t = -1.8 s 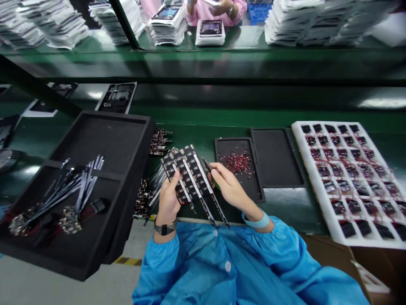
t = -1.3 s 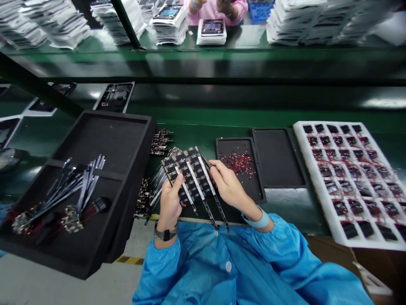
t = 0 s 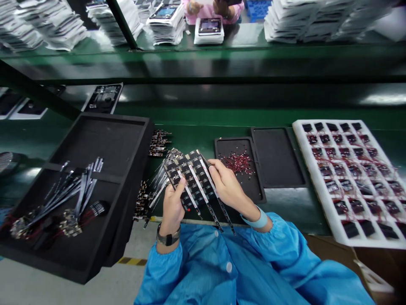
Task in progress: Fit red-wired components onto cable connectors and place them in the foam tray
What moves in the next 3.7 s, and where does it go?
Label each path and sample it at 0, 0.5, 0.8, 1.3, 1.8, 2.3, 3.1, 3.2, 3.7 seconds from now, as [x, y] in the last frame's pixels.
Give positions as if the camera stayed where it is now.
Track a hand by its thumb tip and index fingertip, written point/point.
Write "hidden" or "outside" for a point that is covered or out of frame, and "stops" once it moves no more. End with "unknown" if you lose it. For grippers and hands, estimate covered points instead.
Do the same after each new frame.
left hand: [184, 176]/[186, 173] [177, 173]/[180, 173] [176, 170]/[179, 168] [178, 171]/[180, 167] [180, 171]/[183, 168] [180, 172]/[180, 169] [180, 173]/[180, 169] [181, 173]/[181, 171] [182, 175]/[182, 174]
right hand: [211, 167]/[203, 165] [209, 169]/[202, 167] [208, 170]/[200, 170] [209, 170]/[201, 172] [209, 170]/[202, 172] [207, 173]/[200, 169] [207, 173]/[200, 171] stops

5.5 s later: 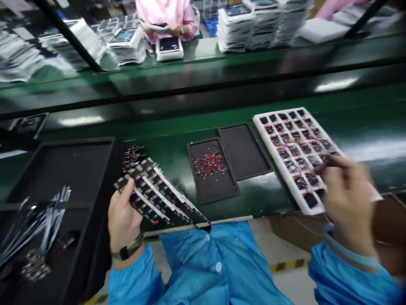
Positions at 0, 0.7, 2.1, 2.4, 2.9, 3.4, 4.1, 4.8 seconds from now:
black circuit board panel with ribbon cables: [146, 192] [164, 170] [162, 187] [161, 186] [139, 183] [140, 186] [162, 201] [139, 195]
green-handled pliers: [325, 163] [248, 161] stops
left hand: [132, 179]/[134, 176] [159, 191]/[161, 177] [156, 188]/[160, 182] [155, 186]/[160, 181] [136, 186]/[142, 184] [138, 188]/[142, 184] [152, 184]/[158, 180] [122, 181]/[129, 178]
right hand: [296, 168]/[293, 157] [224, 157]/[205, 171] [169, 179]/[172, 186] [167, 177]/[169, 182] [173, 184]/[175, 192] [174, 190]/[175, 184] [161, 169]/[170, 180] [175, 178]/[179, 185]

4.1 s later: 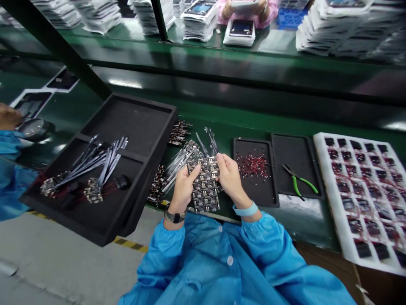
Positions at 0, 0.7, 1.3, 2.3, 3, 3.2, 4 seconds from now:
black circuit board panel with ribbon cables: [205, 184] [189, 169] [202, 168] [207, 166] [209, 166] [196, 157] [203, 164]
left hand: [201, 165]/[203, 162] [182, 151]/[183, 151] [197, 149]/[198, 150] [203, 164]/[208, 165] [204, 163]/[208, 164] [195, 161]/[199, 164] [200, 170]/[203, 173]
right hand: [216, 154]/[217, 167] [215, 167]/[216, 175] [217, 166]/[208, 183] [215, 161]/[213, 172] [220, 161]/[217, 173] [220, 164]/[219, 176] [222, 157]/[214, 166]

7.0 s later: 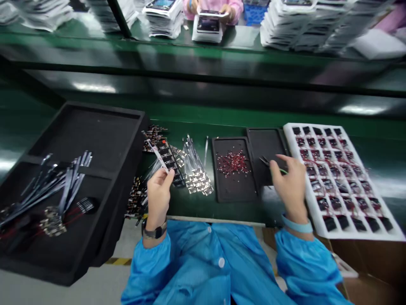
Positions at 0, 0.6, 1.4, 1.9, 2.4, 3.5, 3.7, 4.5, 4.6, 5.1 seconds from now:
black circuit board panel with ribbon cables: [170, 163] [179, 161] [191, 186] [180, 173] [178, 162] [171, 164] [172, 161] stops
green-handled pliers: [274, 168] [274, 168] [273, 170] [275, 167] [209, 182] [192, 182] stops
left hand: [175, 171]/[175, 170] [179, 168]/[181, 169] [190, 193]/[194, 192] [179, 175]/[180, 174] [177, 163]/[178, 167] [173, 167]/[172, 167] [176, 167]/[176, 167] [183, 170]/[182, 178] stops
right hand: [267, 164]/[269, 158] [203, 195]/[200, 179] [281, 162]/[285, 159] [273, 167]/[276, 166] [212, 184]/[210, 189] [194, 186]/[194, 192] [195, 184]/[195, 190] stops

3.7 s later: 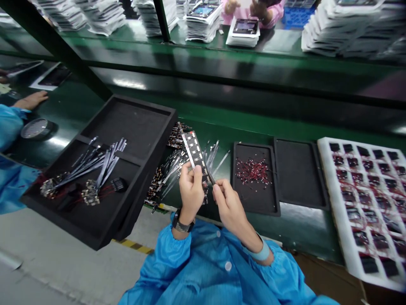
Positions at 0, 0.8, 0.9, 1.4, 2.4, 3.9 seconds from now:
black circuit board panel with ribbon cables: [196, 159] [198, 159] [198, 159] [198, 159] [199, 160] [132, 127]
green-handled pliers: [213, 181] [214, 181] [214, 181] [213, 180] [213, 181] [162, 136]
left hand: [199, 166]/[198, 166] [206, 170]/[203, 177] [206, 170]/[203, 177] [205, 171]/[203, 177] [206, 172]/[204, 179] [181, 195]/[180, 188]
right hand: [215, 186]/[213, 191] [216, 186]/[214, 191] [215, 186]/[214, 191] [215, 185]/[213, 190] [213, 187]/[212, 187] [162, 136]/[176, 144]

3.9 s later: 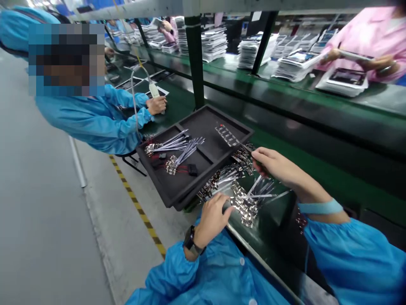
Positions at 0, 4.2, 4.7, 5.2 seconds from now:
black circuit board panel with ribbon cables: [227, 136] [214, 124] stops
small circuit board with ribbon cable: [226, 205] [310, 207] [331, 200] [326, 214]
left hand: [232, 208]/[233, 202] [297, 220]/[302, 221] [320, 216]/[309, 206] [330, 213]/[321, 214]

